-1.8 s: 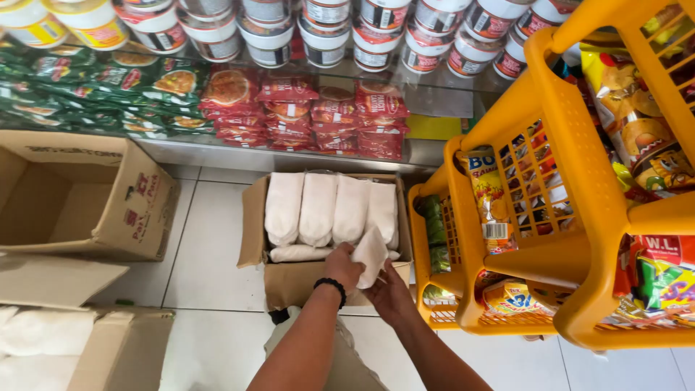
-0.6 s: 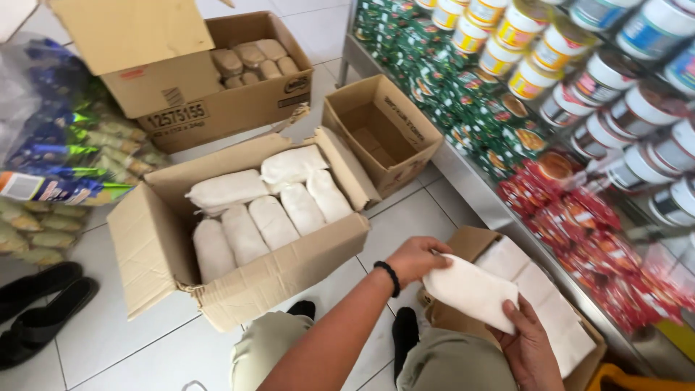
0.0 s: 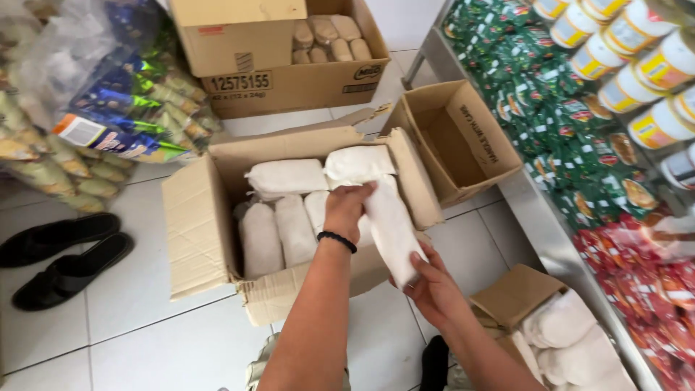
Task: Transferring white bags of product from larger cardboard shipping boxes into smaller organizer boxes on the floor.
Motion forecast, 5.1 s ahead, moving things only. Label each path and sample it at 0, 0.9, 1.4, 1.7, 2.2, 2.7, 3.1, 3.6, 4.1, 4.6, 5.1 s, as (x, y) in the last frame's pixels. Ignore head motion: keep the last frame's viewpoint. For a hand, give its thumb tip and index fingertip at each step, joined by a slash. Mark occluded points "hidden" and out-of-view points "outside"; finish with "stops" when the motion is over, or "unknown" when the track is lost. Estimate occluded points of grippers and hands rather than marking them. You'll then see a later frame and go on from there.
white bag of product: (392, 231) (269, 221) (271, 217) (261, 236) (271, 240) stops
white bag of product: (560, 320) (560, 320) (560, 320) (560, 320) (560, 320) (560, 320) (560, 320) (559, 308) (514, 288) (480, 262) (388, 236)
left hand: (376, 191)/(362, 193) (267, 211)/(243, 214) (270, 226)/(242, 211) (287, 202)/(261, 186) (404, 197)/(402, 191) (516, 303)/(520, 293) (520, 341)/(522, 317) (526, 341)/(525, 304) (555, 307)/(541, 270) (518, 241)/(505, 220) (396, 203)/(373, 189)
right hand: (414, 256)/(413, 242) (273, 258)/(275, 239) (282, 266)/(283, 253) (284, 282)/(293, 269) (339, 262)/(338, 239) (517, 316)/(517, 310) (555, 342)/(560, 310) (559, 335)/(558, 309) (566, 305)/(567, 283) (508, 297)/(504, 277) (414, 272)/(411, 249)

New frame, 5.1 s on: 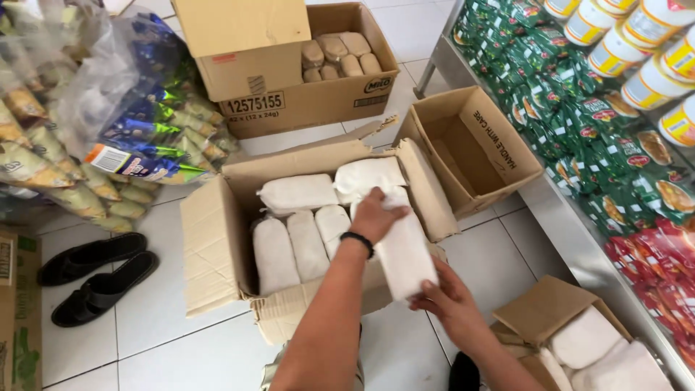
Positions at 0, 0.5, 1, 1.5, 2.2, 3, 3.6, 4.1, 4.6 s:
white bag of product: (402, 245) (286, 242) (282, 243) (277, 239) hidden hidden hidden hidden hidden
white bag of product: (617, 369) (617, 369) (617, 369) (617, 369) (617, 369) (617, 369) (633, 382) (588, 364) (553, 310)
left hand: (407, 211)/(383, 198) (282, 206)/(266, 197) (291, 230)/(261, 209) (284, 222)/(266, 204) (435, 222)/(426, 221) outside/(587, 376) outside/(595, 376) (618, 381)/(615, 359) (579, 279)/(572, 264)
right hand: (426, 281)/(423, 258) (294, 267)/(303, 225) (289, 271)/(288, 251) (294, 268)/(291, 254) (456, 275)/(458, 257) outside/(619, 383) outside/(636, 386) outside/(633, 362) (570, 367)/(573, 328)

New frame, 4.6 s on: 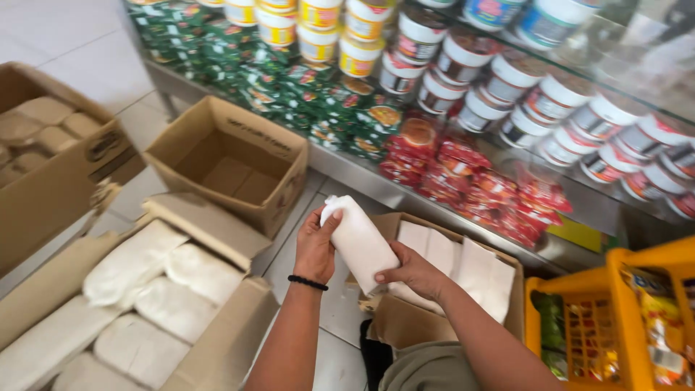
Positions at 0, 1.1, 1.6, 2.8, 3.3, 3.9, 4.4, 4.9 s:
white bag of product: (359, 243) (155, 343) (114, 384) outside stops
white bag of product: (412, 239) (412, 239) (412, 239) (412, 239) (412, 239) (428, 253) (417, 256) (413, 272)
left hand: (340, 216)/(336, 206) (124, 290)/(98, 297) (94, 348)/(63, 365) (283, 258)/(277, 265) (404, 273)/(405, 267) (409, 285)/(411, 278) (415, 280)/(402, 265) (414, 278)/(413, 265)
right hand: (376, 281)/(371, 248) (169, 367)/(171, 346) outside/(131, 363) (292, 302)/(289, 297) (415, 278)/(409, 268) (426, 286)/(413, 277) (414, 273)/(411, 261) (427, 248)/(411, 253)

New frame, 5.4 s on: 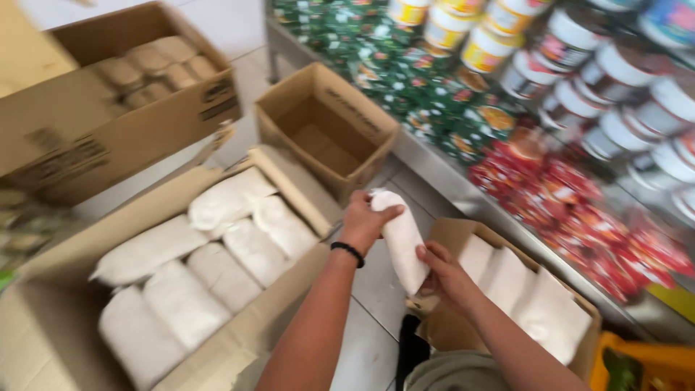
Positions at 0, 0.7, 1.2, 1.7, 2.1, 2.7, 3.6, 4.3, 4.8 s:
white bag of product: (401, 240) (263, 260) (226, 275) (227, 278) (216, 298) stops
white bag of product: (540, 307) (540, 307) (540, 307) (540, 307) (540, 307) (540, 307) (547, 306) (516, 283) (465, 249)
left hand: (398, 206)/(376, 198) (261, 226)/(240, 216) (217, 252)/(196, 247) (212, 253)/(180, 244) (275, 217)/(266, 212) (470, 273)/(472, 267) (539, 349)/(524, 304) (532, 283)/(539, 266) (447, 232)/(430, 211)
right hand: (422, 249)/(409, 249) (287, 287)/(288, 262) (256, 288)/(247, 267) (252, 292)/(251, 277) (281, 279)/(278, 258) (489, 290)/(490, 288) (535, 303)/(558, 299) (569, 270)/(531, 275) (492, 264)/(490, 253)

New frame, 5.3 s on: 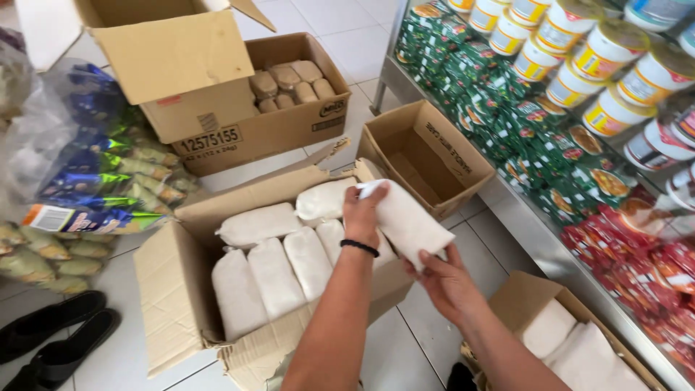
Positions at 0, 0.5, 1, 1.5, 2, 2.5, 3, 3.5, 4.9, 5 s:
white bag of product: (408, 223) (271, 221) (250, 228) (233, 234) stops
white bag of product: outside outside outside outside outside outside outside outside (351, 249) (333, 237)
left hand: (384, 186)/(371, 185) (235, 209)/(228, 214) (226, 236)/(211, 247) (355, 203)/(352, 203) (576, 330)/(569, 326) outside outside outside (331, 248)/(317, 237) (317, 241)/(304, 230)
right hand: (424, 251)/(429, 232) (297, 226)/(311, 212) (291, 245)/(284, 219) (378, 260)/(377, 240) (576, 359)/(570, 350) outside outside outside (384, 262)/(391, 251) (366, 248)/(373, 237)

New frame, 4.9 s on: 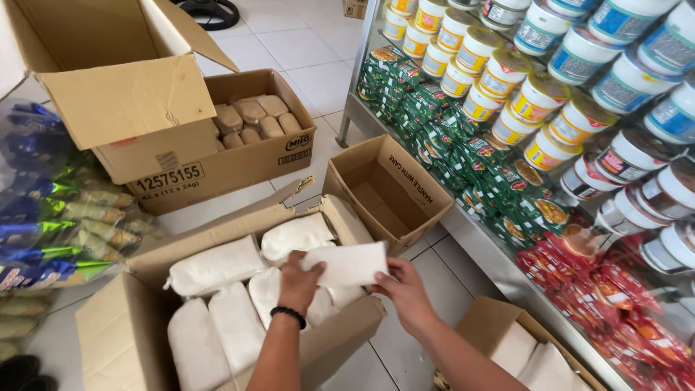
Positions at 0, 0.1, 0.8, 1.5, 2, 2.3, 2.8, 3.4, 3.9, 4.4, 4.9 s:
white bag of product: (346, 264) (328, 255) (293, 226) (299, 240) stops
white bag of product: (571, 382) (571, 382) (571, 382) (571, 382) (571, 382) (571, 382) (571, 382) outside outside outside (468, 336)
left hand: (325, 265)/(310, 256) (311, 259)/(296, 251) (285, 250)/(268, 237) (340, 242)/(336, 245) (519, 328)/(511, 323) outside outside outside outside outside/(597, 382) (483, 337)/(476, 313)
right hand: (379, 273)/(383, 263) (359, 262)/(364, 252) (329, 241)/(321, 212) (368, 262)/(368, 245) (537, 361)/(537, 338) outside outside outside outside outside (488, 371)/(485, 341)

